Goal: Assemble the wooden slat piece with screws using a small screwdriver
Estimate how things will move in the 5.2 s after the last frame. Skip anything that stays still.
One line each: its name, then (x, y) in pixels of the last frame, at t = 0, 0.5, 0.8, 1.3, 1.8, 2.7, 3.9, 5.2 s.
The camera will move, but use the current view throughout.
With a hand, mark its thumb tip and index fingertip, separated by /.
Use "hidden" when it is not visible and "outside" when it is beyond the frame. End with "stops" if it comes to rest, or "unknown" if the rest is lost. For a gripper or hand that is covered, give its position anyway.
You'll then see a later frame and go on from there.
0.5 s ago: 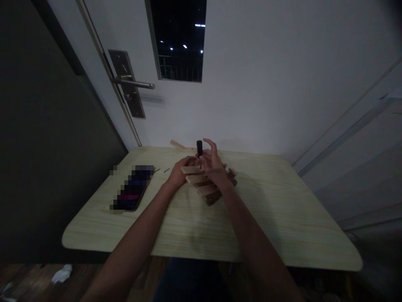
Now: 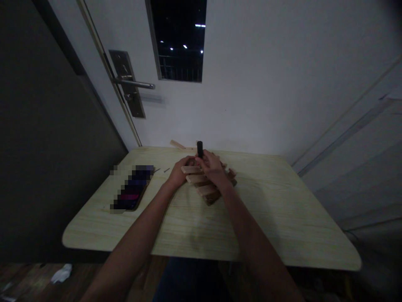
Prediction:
right hand: (197, 158)/(196, 157) (201, 160)/(195, 153) (198, 159)/(199, 157) (198, 159)/(202, 140) stops

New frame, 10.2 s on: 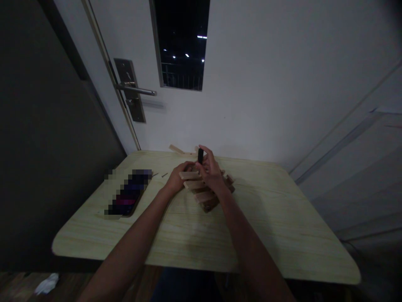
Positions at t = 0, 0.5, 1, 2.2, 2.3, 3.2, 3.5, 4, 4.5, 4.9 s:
left hand: (193, 169)/(196, 166) (194, 170)/(196, 165) (194, 168)/(196, 166) (193, 168)/(196, 167) (194, 168)/(196, 166) (192, 177)/(195, 165) (193, 178)/(195, 165) (193, 174)/(196, 165) (195, 169)/(197, 166) (193, 169)/(196, 165)

